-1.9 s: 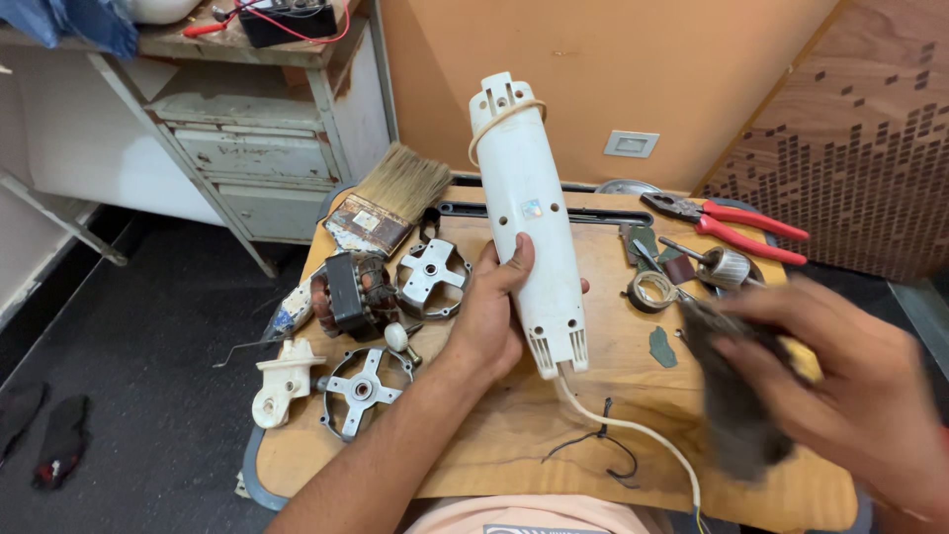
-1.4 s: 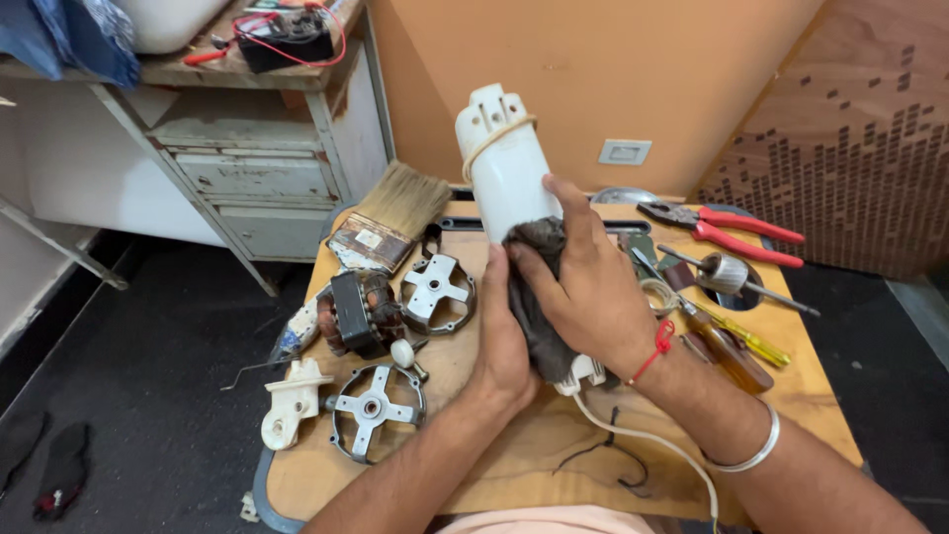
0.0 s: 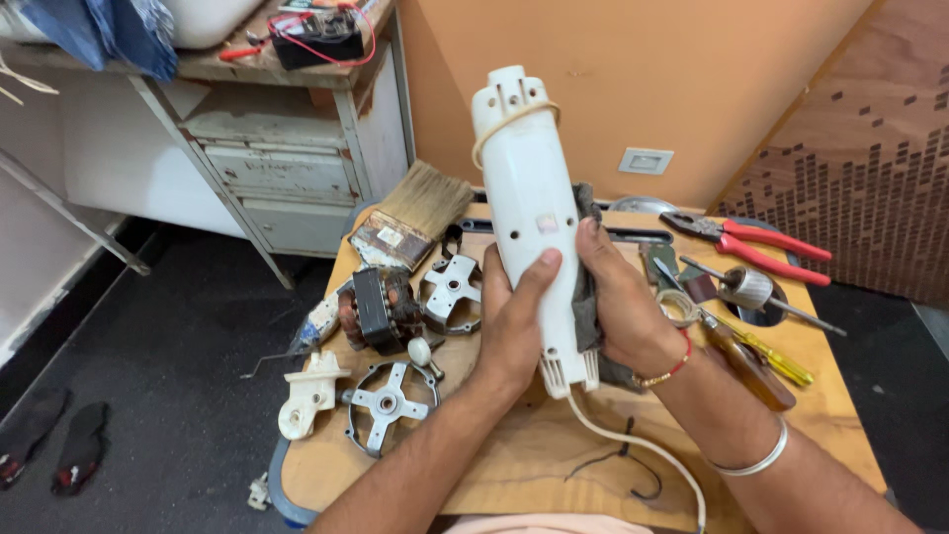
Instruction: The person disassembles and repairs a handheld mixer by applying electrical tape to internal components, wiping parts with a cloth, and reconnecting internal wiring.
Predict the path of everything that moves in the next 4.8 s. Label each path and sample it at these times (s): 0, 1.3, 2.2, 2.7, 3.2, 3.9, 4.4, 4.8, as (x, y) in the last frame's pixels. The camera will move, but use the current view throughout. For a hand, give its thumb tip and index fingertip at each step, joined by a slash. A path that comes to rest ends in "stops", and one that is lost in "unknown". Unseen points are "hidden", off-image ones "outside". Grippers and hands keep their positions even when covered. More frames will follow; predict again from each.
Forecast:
white plastic switch housing with cord: (538, 231) (530, 251) (604, 291) (550, 307) (561, 305) (627, 284) (593, 285) (603, 292)
dark grey cloth: (589, 289) (725, 436) (769, 437) (805, 438) stops
left hand: (548, 257)/(538, 239) (532, 255)/(532, 244) (608, 316)/(583, 294) (559, 369)/(567, 315) (567, 329)/(516, 284) (583, 273)/(593, 271) (593, 253)/(601, 250) (606, 270)/(617, 256)
right hand: (592, 221)/(546, 217) (725, 430)/(723, 366) (635, 332)/(637, 323) (573, 369)/(585, 337) (589, 345)/(596, 323) (692, 307)/(619, 323) (673, 318)/(629, 326) (593, 304)/(617, 228)

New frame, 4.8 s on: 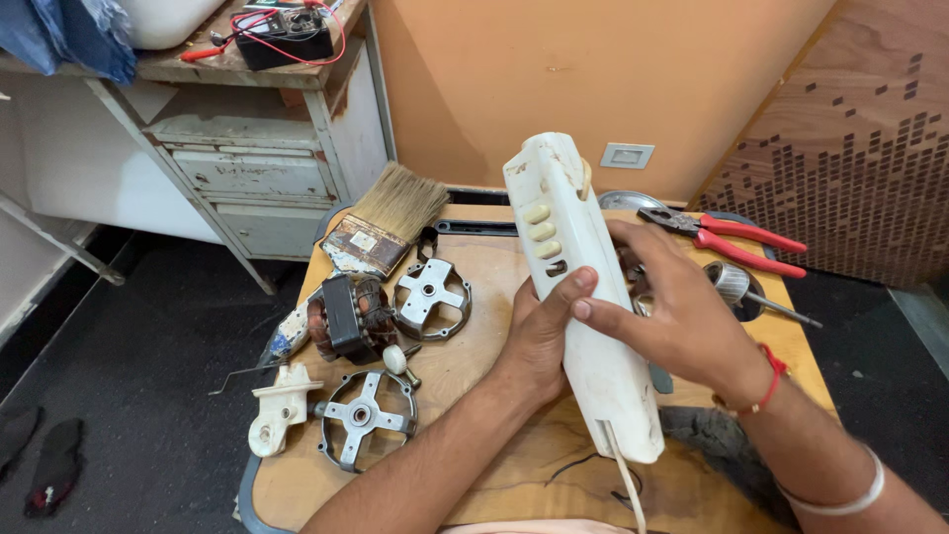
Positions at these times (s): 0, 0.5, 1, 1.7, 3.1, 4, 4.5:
white plastic switch housing with cord: (584, 294) (572, 294) (577, 299) (536, 274) (599, 270) (620, 278) (535, 306)
left hand: (585, 272)/(598, 257) (561, 276)/(603, 252) (583, 289)/(621, 272) (533, 265)/(574, 263) (639, 332)/(612, 251) (606, 221)/(611, 214) (493, 226)/(516, 238)
right hand: (573, 307)/(597, 228) (562, 305)/(567, 217) (611, 162)/(594, 127) (589, 391)/(605, 319) (582, 192)/(561, 143) (664, 150)/(611, 122) (663, 346)/(649, 312)

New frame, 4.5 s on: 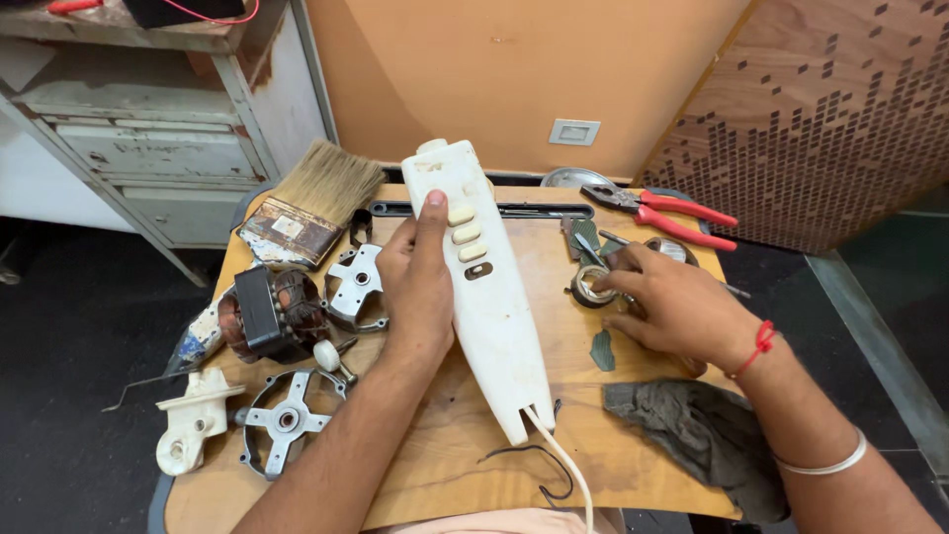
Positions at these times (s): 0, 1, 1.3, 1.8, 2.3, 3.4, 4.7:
white plastic switch housing with cord: (482, 289) (507, 312) (507, 314) (507, 314) (510, 319) (510, 316) (528, 331)
roll of black electrical tape: (595, 286) (527, 200) (508, 204) (515, 225) (538, 231) (532, 214) (542, 231)
left hand: (433, 204)/(461, 216) (458, 230)/(478, 210) (485, 234)/(479, 211) (472, 227)/(477, 216) (472, 227)/(481, 223) (459, 232)/(451, 194) (534, 213)/(531, 211)
right hand: (613, 323)/(600, 289) (537, 236)/(539, 212) (528, 233)/(517, 212) (543, 237)/(528, 222) (529, 263)/(533, 232) (516, 248)/(531, 238) (518, 262)/(519, 225)

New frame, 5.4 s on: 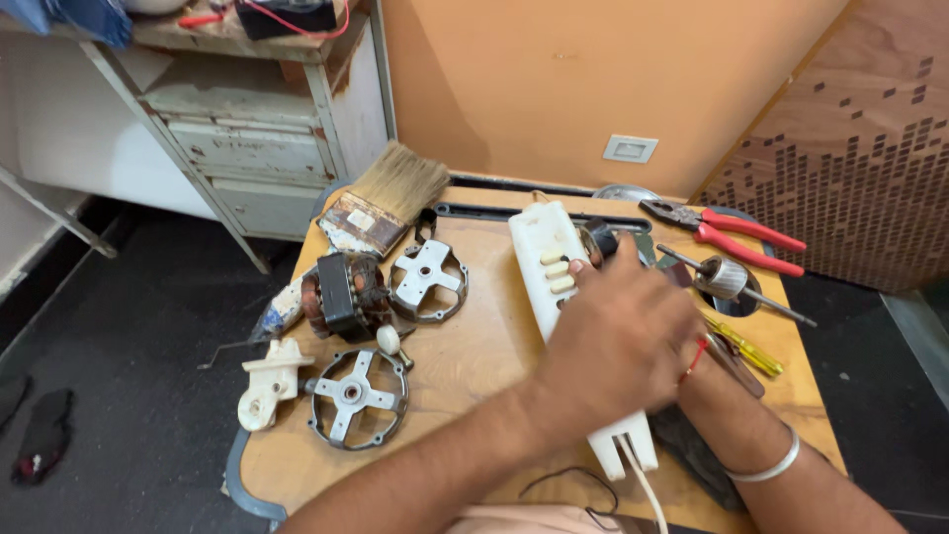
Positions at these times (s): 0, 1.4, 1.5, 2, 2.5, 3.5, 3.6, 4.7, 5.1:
roll of black electrical tape: (598, 242) (600, 240) (599, 241) (597, 241) (608, 252) (614, 248) (615, 248) (615, 252) (605, 247)
left hand: (681, 330)/(678, 323) (567, 234)/(571, 229) (571, 223)/(576, 215) (564, 220)/(544, 222) (602, 247)/(604, 235) (611, 249)/(609, 226) (605, 243)/(604, 225) (603, 243)/(608, 223) (584, 251)/(591, 211)
right hand: (577, 292)/(584, 262) (575, 268)/(592, 258) (573, 269)/(592, 258) (573, 269)/(589, 252) (581, 270)/(592, 242) (588, 267)/(602, 242) (587, 263)/(605, 245) (580, 267)/(597, 244) (577, 268)/(589, 251)

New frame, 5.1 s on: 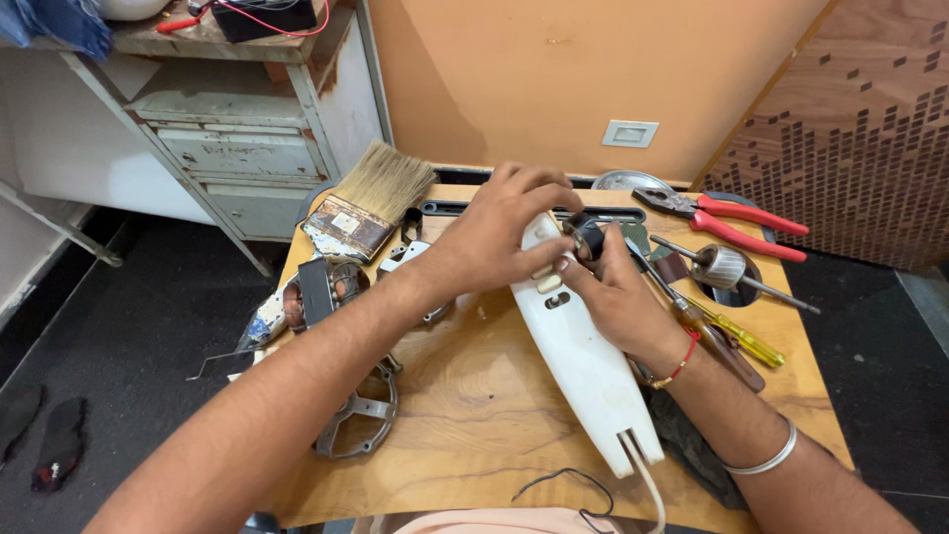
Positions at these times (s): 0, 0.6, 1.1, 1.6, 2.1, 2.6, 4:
roll of black electrical tape: (587, 240) (587, 230) (564, 243) (575, 239) (573, 245) (581, 245) (581, 247)
left hand: (562, 246)/(568, 204) (542, 234)/(499, 206) (527, 235)/(543, 227) (562, 263)/(552, 220) (575, 275)/(568, 253) (584, 276)/(576, 255) (585, 276)/(579, 259)
right hand: (559, 262)/(571, 245) (566, 252)/(582, 247) (563, 256)/(569, 241) (579, 243)/(568, 212) (586, 243)/(582, 199) (600, 237)/(595, 214) (607, 223)/(596, 225)

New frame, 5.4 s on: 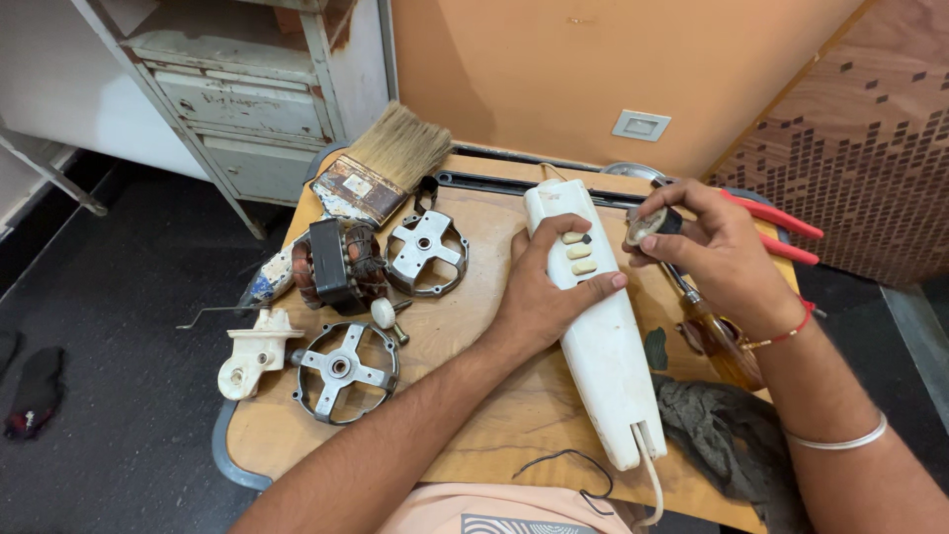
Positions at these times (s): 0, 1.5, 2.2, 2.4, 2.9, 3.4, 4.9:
roll of black electrical tape: (652, 228) hidden (669, 257) (652, 298) (652, 298) (653, 266) (610, 257)
left hand: (620, 284)/(582, 223) (565, 234)/(576, 209) (578, 274)/(572, 211) (568, 279)/(555, 193) (579, 283)/(545, 219) (641, 284)/(630, 252) (620, 299)/(623, 272)
right hand: (651, 242)/(651, 215) (604, 285)/(593, 264) (637, 276)/(639, 229) (604, 315)/(612, 265) (598, 312)/(618, 271) (631, 293)/(687, 238) (649, 274)/(662, 261)

